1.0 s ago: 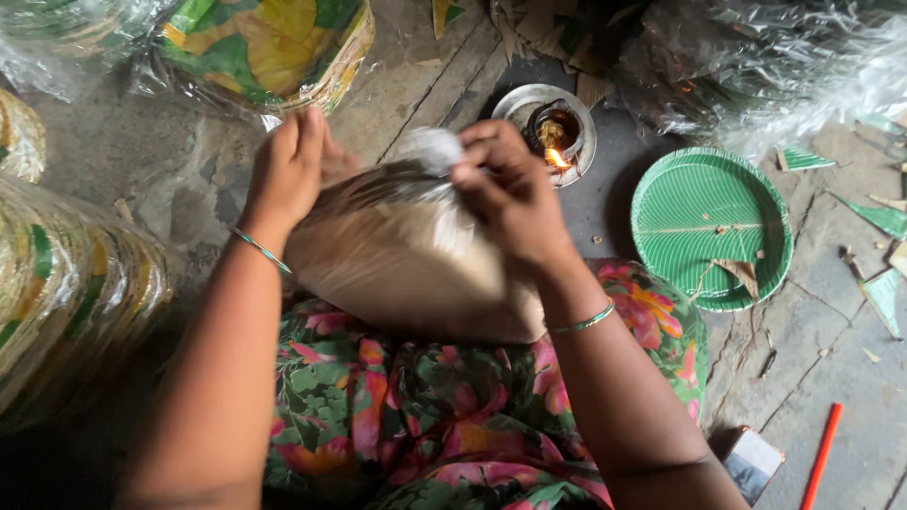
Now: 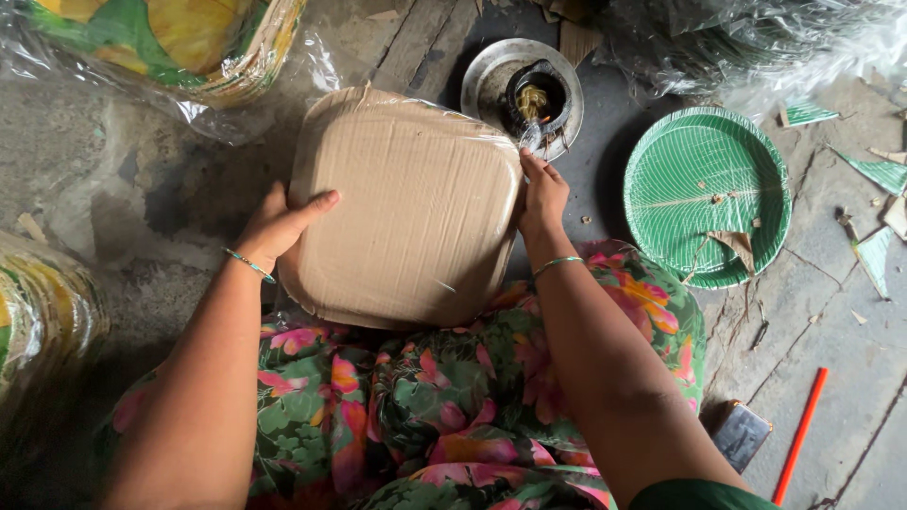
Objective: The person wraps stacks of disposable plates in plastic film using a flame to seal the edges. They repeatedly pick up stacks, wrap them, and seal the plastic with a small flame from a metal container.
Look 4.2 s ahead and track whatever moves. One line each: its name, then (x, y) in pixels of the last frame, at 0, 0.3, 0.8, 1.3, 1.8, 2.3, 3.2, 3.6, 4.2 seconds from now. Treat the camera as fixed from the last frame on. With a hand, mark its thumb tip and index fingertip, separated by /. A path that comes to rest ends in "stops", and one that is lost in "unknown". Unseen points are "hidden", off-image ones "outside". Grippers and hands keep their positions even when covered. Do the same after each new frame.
plastic-wrapped stack of yellow and green square plates: (402, 210) (357, 208) (347, 229) (315, 218) (332, 183) (340, 178) (347, 91) outside (382, 227)
left hand: (336, 197)/(307, 188) (271, 210)/(265, 154) (274, 276)/(223, 166) (355, 306)/(317, 238) (276, 285)/(257, 265) (283, 280)/(277, 287) (27, 120)/(34, 111) (93, 99)/(95, 79) (272, 97)/(278, 96)
right hand: (524, 139)/(521, 145) (498, 164)/(502, 163) (475, 203)/(479, 178) (522, 151)/(490, 143) (400, 228)/(461, 170) (446, 252)/(444, 248) (585, 97)/(571, 88) (514, 129)/(505, 146) (508, 160)/(510, 158)

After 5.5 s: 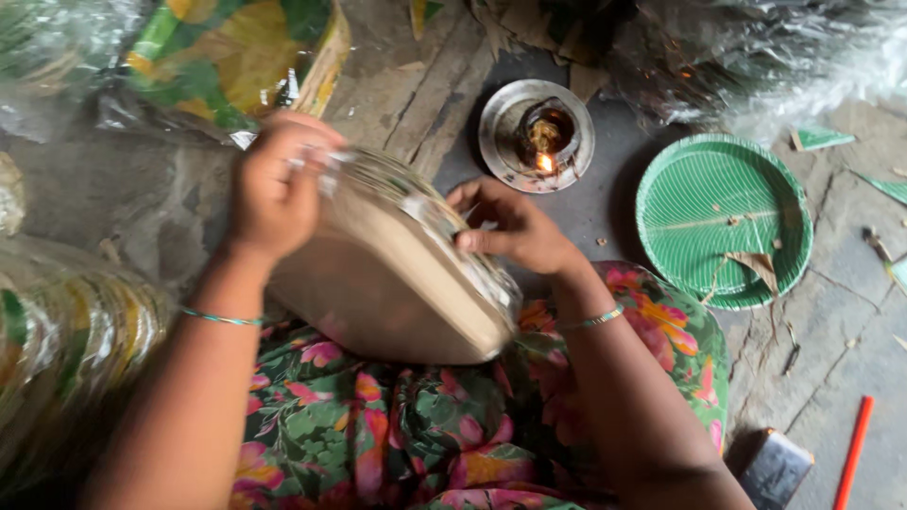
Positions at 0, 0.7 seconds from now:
plastic-wrapped stack of yellow and green square plates: (388, 261) (404, 278)
left hand: (318, 146)/(325, 146) (365, 146)/(364, 139)
right hand: (460, 242)/(450, 205) (432, 190)/(440, 183)

